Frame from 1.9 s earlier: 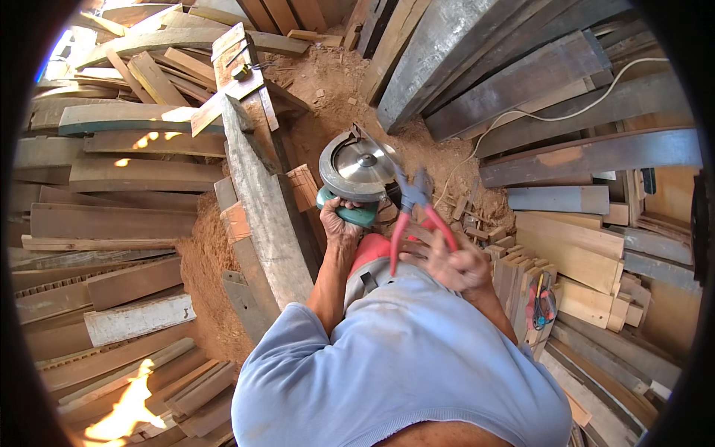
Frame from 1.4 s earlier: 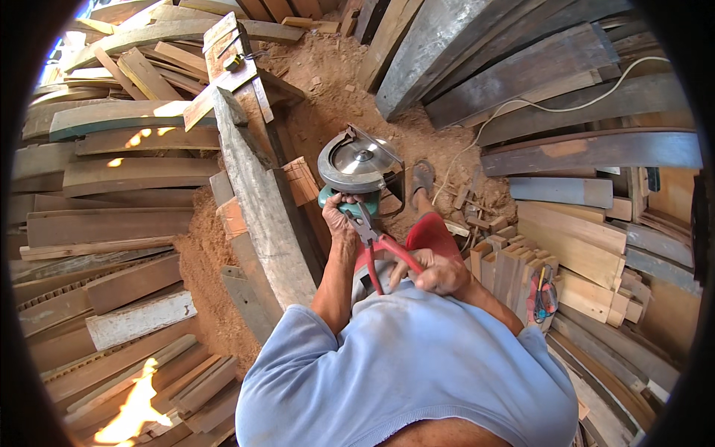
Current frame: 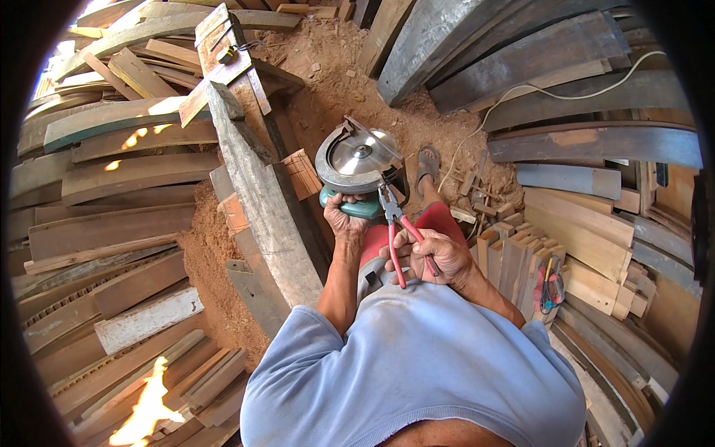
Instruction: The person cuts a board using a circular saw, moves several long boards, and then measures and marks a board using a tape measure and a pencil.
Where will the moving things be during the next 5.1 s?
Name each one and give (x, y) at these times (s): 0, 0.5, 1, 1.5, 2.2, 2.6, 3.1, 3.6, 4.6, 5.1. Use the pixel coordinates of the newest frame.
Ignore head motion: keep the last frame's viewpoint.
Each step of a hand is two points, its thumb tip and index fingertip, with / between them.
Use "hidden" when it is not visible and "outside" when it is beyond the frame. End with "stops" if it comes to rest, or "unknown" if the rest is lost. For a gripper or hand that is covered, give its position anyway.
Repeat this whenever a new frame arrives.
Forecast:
green circular saw: (355, 169) (354, 169) (356, 170) (354, 168) (358, 168) (361, 171) (363, 174) (364, 175) (368, 181) (372, 181)
red-handled pliers: (398, 223) (400, 228) (406, 225) (444, 200) (437, 201) (431, 210) (428, 216) (439, 224) (423, 228) (429, 224)
left hand: (339, 194)/(339, 195) (336, 196)/(335, 198) (340, 198)/(338, 198) (333, 199)/(334, 199) (337, 198)/(338, 199) (340, 201)/(340, 201) (341, 203)/(341, 203) (344, 198)/(343, 198) (352, 199)/(351, 202) (359, 197)/(356, 199)
right hand: (419, 249)/(396, 243) (409, 256)/(403, 252) (424, 245)/(404, 239) (440, 225)/(437, 222) (440, 230)/(437, 228) (435, 236)/(433, 235) (434, 240)/(432, 238) (455, 261)/(452, 256) (438, 253)/(434, 250) (442, 250)/(436, 246)

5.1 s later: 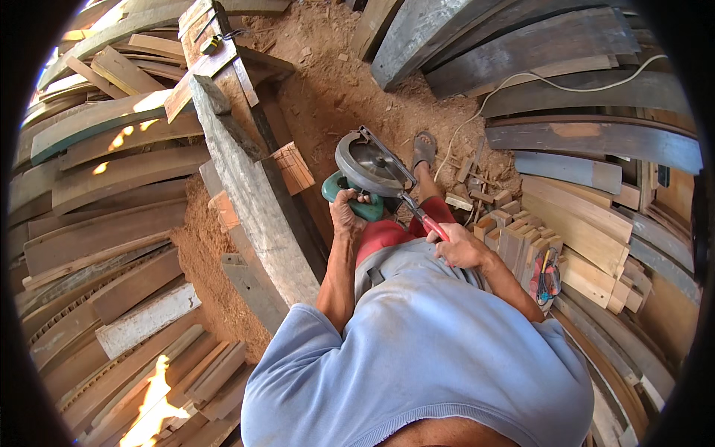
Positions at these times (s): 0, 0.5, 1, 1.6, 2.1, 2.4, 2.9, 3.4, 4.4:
green circular saw: (366, 173) (369, 174) (372, 168) (371, 171) (373, 165) (374, 164) (372, 161) (386, 187) (416, 128)
red-handled pliers: (426, 220) (428, 222) (429, 221) (426, 226) (428, 223) (428, 222) (437, 201) (439, 114) hidden
left hand: (352, 190)/(350, 192) (357, 192)/(354, 191) (358, 186)/(357, 187) (358, 185)/(357, 184) (359, 177)/(359, 177) (360, 178)/(359, 177) (356, 170)/(355, 172) (365, 174)/(368, 177) (311, 113)/(286, 113)
right hand: (439, 247)/(432, 243) (442, 251)/(436, 248) (440, 249)/(429, 244) (431, 246)/(432, 253) (432, 243)/(433, 251) (434, 243)/(433, 252) (444, 226)/(445, 234) (423, 163)/(425, 152) (400, 151)/(403, 140)

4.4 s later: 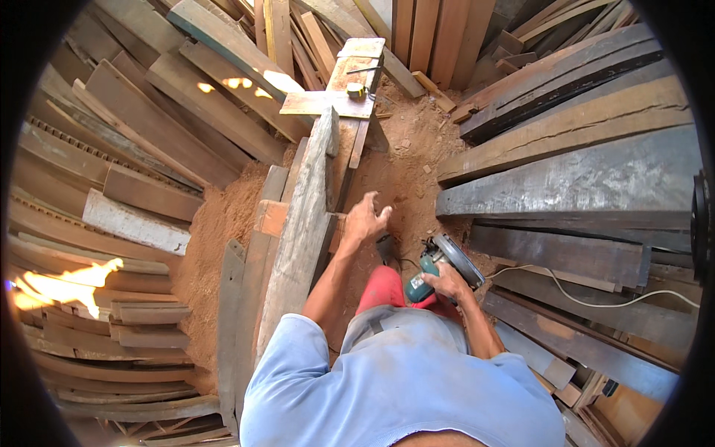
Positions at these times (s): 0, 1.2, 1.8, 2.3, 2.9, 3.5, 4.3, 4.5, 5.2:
green circular saw: (444, 268) (441, 254) (443, 242) (442, 234) (390, 235) (391, 236) (401, 205) (371, 206) (328, 231)
short brown wooden guide board: (326, 105) (328, 98) (270, 167) (263, 239) stops
long grey weathered plank: (304, 229) (304, 229) (304, 229) (304, 229) (285, 293) (288, 299) (291, 282) (290, 292) (290, 292)
left hand: (388, 210)/(371, 193) (338, 130)/(347, 113) (305, 235)/(294, 207) (335, 304)/(319, 279) (337, 294)/(298, 270) (328, 287)/(287, 269) (323, 283)/(314, 263) (325, 277)/(317, 258) (329, 267)/(315, 253)
right hand: (423, 276)/(429, 269) (434, 252)/(437, 258) (438, 239)/(443, 244) (442, 236)/(445, 236) (374, 225)/(385, 231) (370, 226)/(379, 231) (396, 212)/(399, 206) (373, 222)/(370, 210) (337, 234)/(339, 231)

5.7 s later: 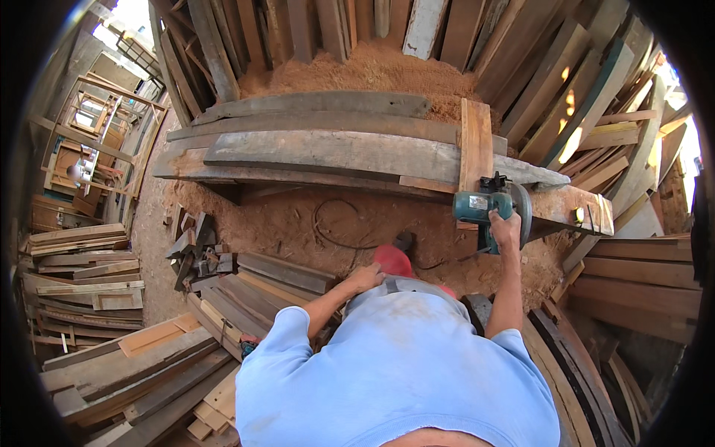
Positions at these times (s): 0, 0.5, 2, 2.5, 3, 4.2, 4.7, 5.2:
green circular saw: (494, 210) (494, 208) (504, 254) (497, 219) (496, 218) (479, 204) (478, 199) (479, 196)
left hand: (385, 277)/(377, 274) (411, 265)/(410, 253) (418, 199)/(440, 191) (419, 201)/(441, 192) (423, 202)/(431, 168) unknown
right hand: (492, 210)/(492, 214) (491, 207)/(491, 210) (492, 259)/(497, 255) (489, 230)/(494, 225) (489, 230)/(494, 230) (471, 222)/(476, 221) (472, 217)/(476, 215) (471, 215)/(476, 213)

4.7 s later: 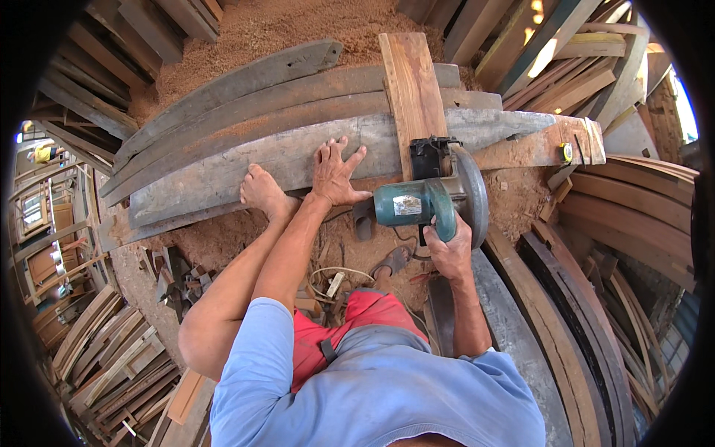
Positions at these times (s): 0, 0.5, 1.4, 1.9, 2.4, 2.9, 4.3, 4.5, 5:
green circular saw: (433, 197) (433, 191) (430, 180) (430, 175) (429, 166) (428, 158) (427, 147) (426, 144) (426, 137)
right hand: (428, 227)/(434, 222) (427, 223)/(433, 219) (427, 210)/(432, 205) (426, 202)/(431, 198) (425, 194)/(431, 189) (425, 186)/(431, 182) (423, 170)/(428, 168) (424, 167)/(428, 163) (422, 160)/(427, 157)

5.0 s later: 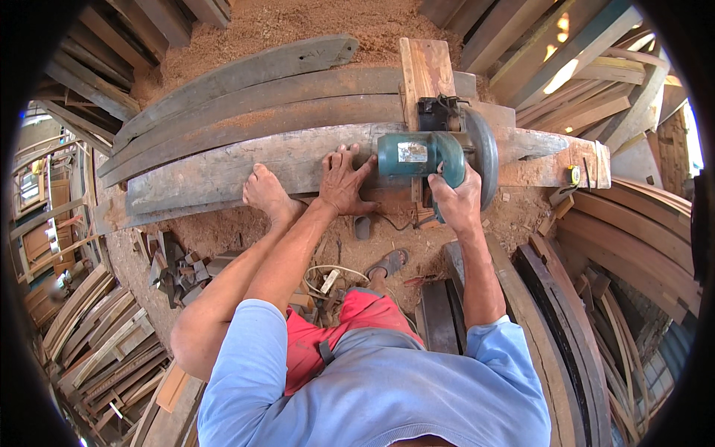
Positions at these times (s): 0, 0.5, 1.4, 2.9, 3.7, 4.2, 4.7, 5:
green circular saw: (440, 154) (439, 146) (439, 121) (534, 239) (471, 248) (478, 230) (441, 226) hidden
left hand: (372, 208)/(375, 155) (371, 207)/(373, 156) (372, 208)/(374, 158) (362, 201)/(369, 152) (348, 194)/(366, 138) (346, 196)/(363, 142) (361, 203)/(369, 146) (349, 204)/(367, 149)
right hand: (434, 178)/(439, 174) (434, 167)/(438, 164) (433, 136)/(436, 134) (538, 258)/(544, 244) (464, 250)/(470, 243) (462, 233)/(461, 230) (417, 234)/(420, 232) (402, 246)/(408, 244)

